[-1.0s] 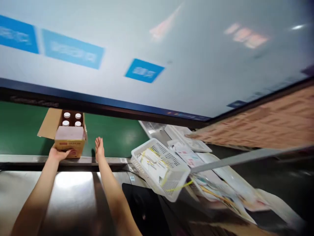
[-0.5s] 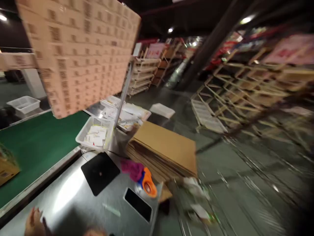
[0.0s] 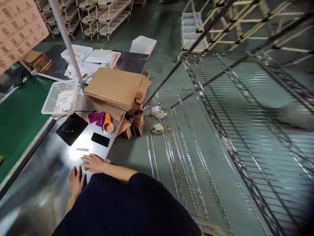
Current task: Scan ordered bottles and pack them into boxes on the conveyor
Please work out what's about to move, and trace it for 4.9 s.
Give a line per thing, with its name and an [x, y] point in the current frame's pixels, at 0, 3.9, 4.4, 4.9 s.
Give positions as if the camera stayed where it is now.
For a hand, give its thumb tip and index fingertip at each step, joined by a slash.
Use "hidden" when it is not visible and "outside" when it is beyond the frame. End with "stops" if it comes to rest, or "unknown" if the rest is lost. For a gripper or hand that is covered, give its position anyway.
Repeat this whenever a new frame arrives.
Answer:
right hand: [89, 172]/[82, 167] [37, 231]/[44, 218] unknown

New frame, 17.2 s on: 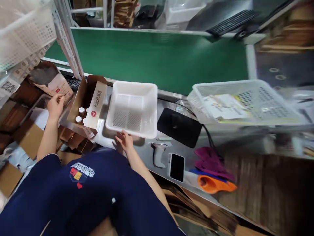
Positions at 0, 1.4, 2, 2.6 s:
white paper order slip: hidden [81, 141] [86, 146] [91, 150]
left hand: [63, 102]/[63, 103] [77, 139]/[73, 144] unknown
right hand: [122, 131]/[124, 134] [121, 140]/[120, 139] [105, 143]/[99, 137] unknown

